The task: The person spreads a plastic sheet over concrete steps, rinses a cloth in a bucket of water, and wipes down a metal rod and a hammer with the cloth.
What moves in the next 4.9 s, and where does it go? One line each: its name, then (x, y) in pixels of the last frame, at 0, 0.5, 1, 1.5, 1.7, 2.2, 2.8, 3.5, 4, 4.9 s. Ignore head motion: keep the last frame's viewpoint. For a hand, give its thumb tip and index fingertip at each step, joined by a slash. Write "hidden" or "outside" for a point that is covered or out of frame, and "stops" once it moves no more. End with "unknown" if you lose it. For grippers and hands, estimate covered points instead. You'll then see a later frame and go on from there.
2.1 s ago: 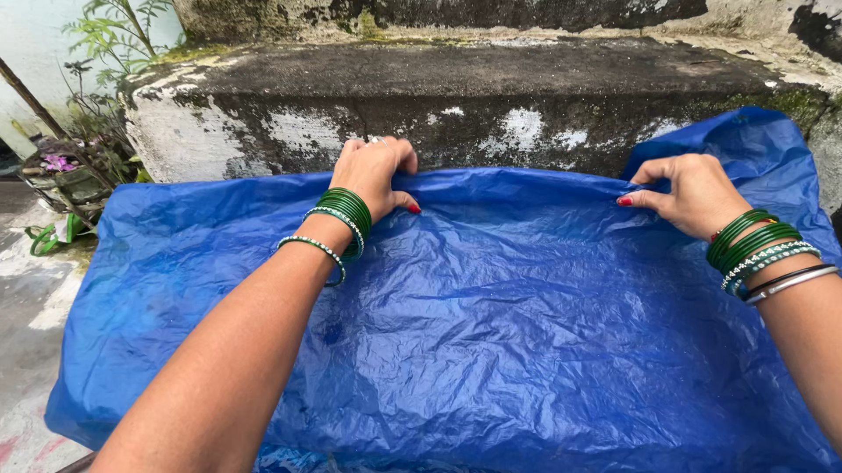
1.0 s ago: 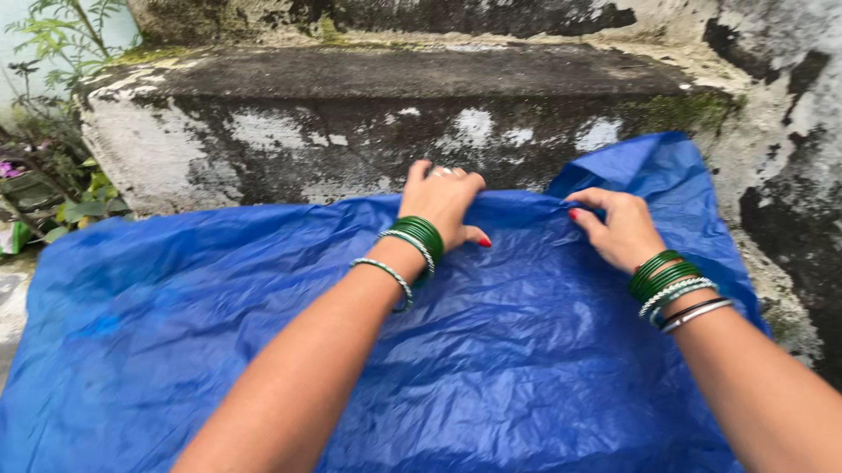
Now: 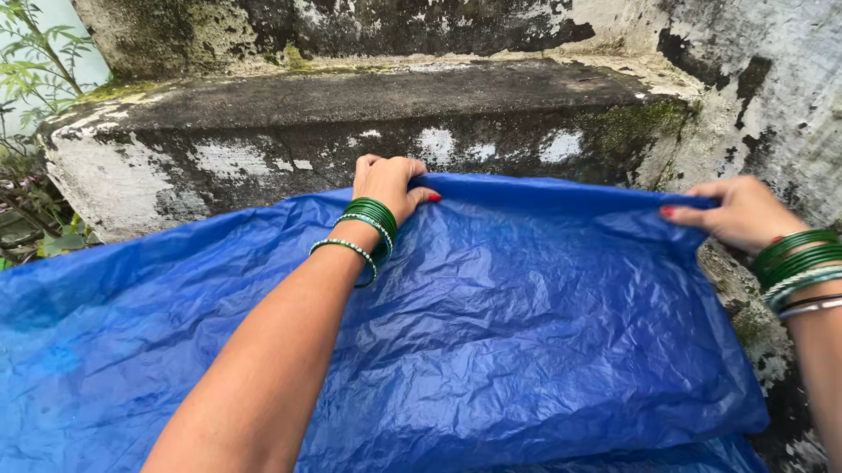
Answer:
blue plastic sheet: (382, 335) (397, 310) (400, 325) (391, 325) (402, 324) (370, 335) (413, 327) (354, 341) (348, 332) (264, 323)
left hand: (439, 199)/(423, 185) (397, 181)/(397, 158) (494, 294)/(488, 239) (488, 292)/(478, 240) (484, 292)/(475, 240) (477, 295)/(466, 241) (422, 283)/(425, 241) (247, 327)/(248, 265) (122, 280)/(105, 241) (161, 339)/(149, 278)
right hand: (671, 220)/(669, 216) (676, 170)/(694, 156) (630, 183)/(643, 146) (551, 248)/(563, 212) (585, 236)/(606, 209) (581, 233)/(631, 192) (445, 265)/(460, 233) (308, 272)/(329, 221) (314, 269)/(339, 220) (169, 190)/(159, 161)

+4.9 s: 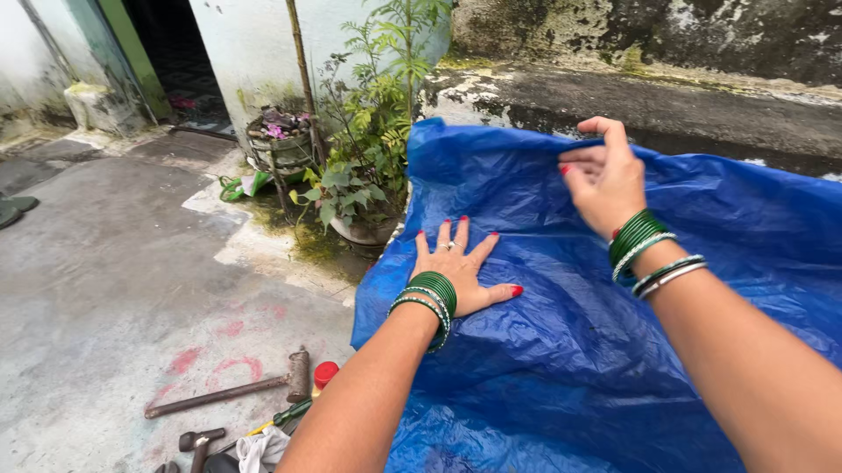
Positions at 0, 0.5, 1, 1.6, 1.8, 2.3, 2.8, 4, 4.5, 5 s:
blue plastic sheet: (631, 315) (646, 334) (708, 333) (732, 355) (739, 356) (718, 336) (698, 319) (663, 286) (687, 307) (688, 321)
left hand: (521, 292)/(499, 232) (525, 293)/(494, 235) (548, 271)/(544, 234) (574, 295)/(568, 254) (575, 297)/(556, 225) (614, 292)/(642, 250) (521, 219)/(510, 131) (532, 216)/(533, 141) (512, 228)/(484, 122) (676, 278)/(699, 195)
right hand: (574, 162)/(580, 134) (589, 252)/(590, 221) (579, 263)/(589, 210) (582, 256)/(584, 220) (595, 253)/(601, 224) (640, 261)/(673, 196) (650, 253)/(690, 192) (617, 224)/(614, 177) (621, 228)/(618, 175) (720, 293)/(707, 235)

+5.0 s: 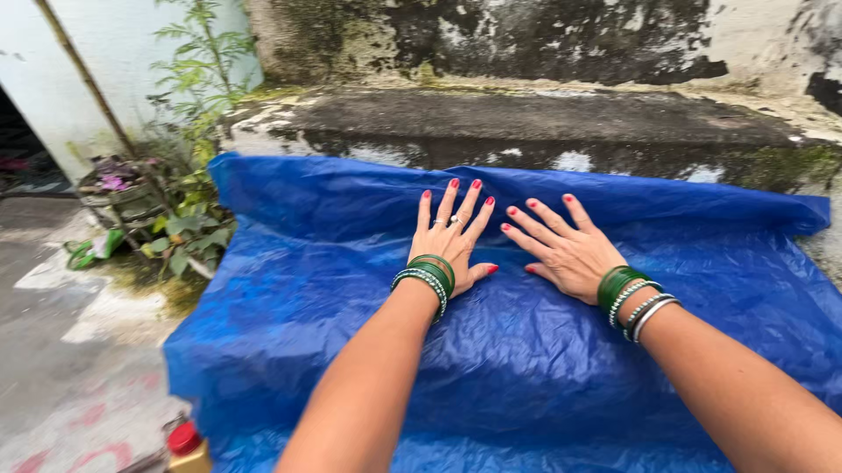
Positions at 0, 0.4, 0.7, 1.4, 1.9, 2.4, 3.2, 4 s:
blue plastic sheet: (507, 302) (500, 293) (508, 294) (535, 302) (534, 292) (529, 288) (528, 292) (522, 296)
left hand: (493, 267)/(490, 194) (503, 261)/(494, 187) (506, 260)/(496, 187) (576, 271)/(575, 197) (578, 268)/(575, 193) (639, 278)/(640, 214) (671, 306)/(637, 222) (673, 302)/(624, 211)
right hand: (526, 272)/(502, 226) (558, 246)/(555, 196) (561, 245)/(556, 198) (577, 249)/(572, 202) (668, 252)/(674, 200) (670, 255)/(678, 200) (774, 209)/(841, 179) (727, 268)/(772, 245)

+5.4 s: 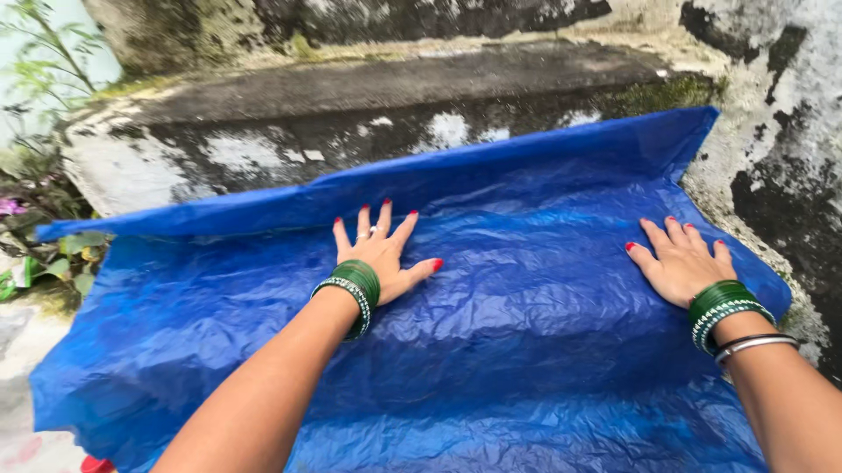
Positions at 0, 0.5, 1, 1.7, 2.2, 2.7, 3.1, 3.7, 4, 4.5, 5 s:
blue plastic sheet: (421, 282) (410, 281) (390, 276) (352, 280) (336, 277) (336, 279) (328, 272) (341, 272) (341, 275) (334, 277) (341, 277)
left hand: (437, 265)/(413, 212) (361, 263)/(348, 190) (244, 225)/(255, 197) (201, 226)/(130, 174) (121, 191)/(83, 164) (162, 180)/(152, 174) (164, 188)/(129, 184) (251, 229)/(220, 178) (217, 200)/(144, 149) (86, 188)/outside (217, 269)/(123, 211)
right hand: (630, 250)/(647, 220) (579, 235)/(577, 191) (380, 204)/(375, 160) (355, 219)/(327, 190) (352, 154)/(353, 150) (351, 156)/(351, 159) (335, 158)/(337, 156) (311, 199)/(301, 181) (316, 199)/(300, 181) (315, 199)/(298, 180) (320, 201)/(294, 178)

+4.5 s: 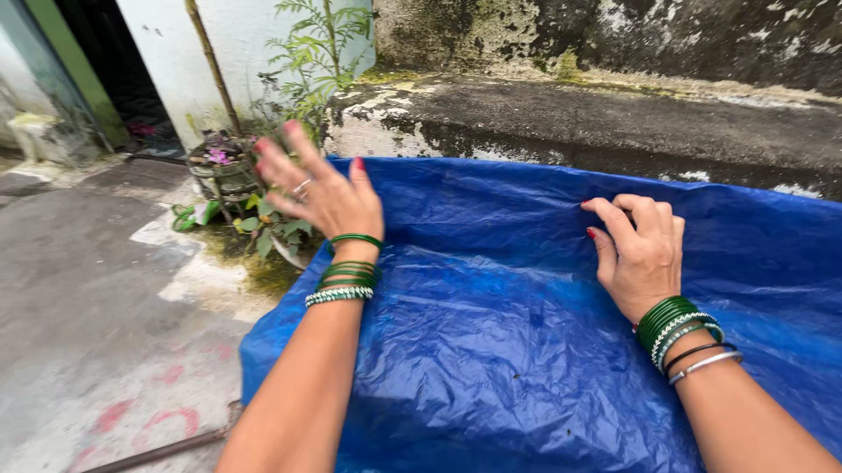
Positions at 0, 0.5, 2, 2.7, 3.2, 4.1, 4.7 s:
blue plastic sheet: (605, 335) (601, 333) (630, 362) (633, 368) (624, 376) (643, 377) (630, 353)
left hand: (358, 153)/(274, 133) (444, 270)/(379, 184) (451, 268)/(389, 182) (451, 249)/(394, 189) (423, 285)/(389, 239) (404, 268)/(358, 227) (372, 214)/(360, 186)
right hand: (590, 232)/(586, 207) (593, 235)/(581, 203) (617, 318)/(614, 277) (710, 340)/(718, 301) (710, 340)/(718, 299) (717, 340)/(755, 264) (680, 264)/(716, 224)

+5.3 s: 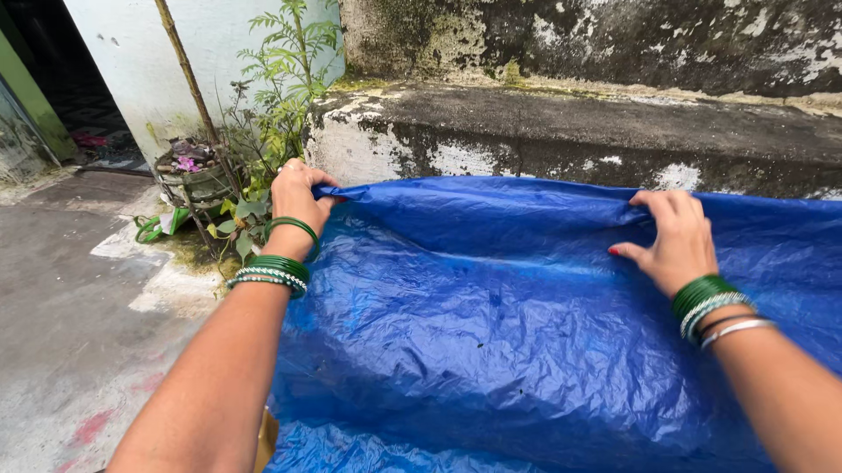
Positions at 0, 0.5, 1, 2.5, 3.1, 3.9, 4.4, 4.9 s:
blue plastic sheet: (579, 315) (576, 314) (575, 317) (580, 317) (588, 309) (591, 302) (593, 307) (595, 307)
left hand: (340, 198)/(334, 184) (332, 201)/(330, 189) (327, 197)/(322, 187) (444, 271)/(428, 221) (517, 226)/(521, 199) (533, 202)/(538, 197) (526, 195)/(524, 193) (655, 291)/(670, 229)
right hand: (613, 250)/(636, 205) (629, 243)/(647, 200) (545, 233)/(556, 197) (511, 272)/(511, 230) (619, 235)/(631, 202) (659, 211)/(659, 204) (671, 210)/(686, 214) (677, 215)/(687, 210)

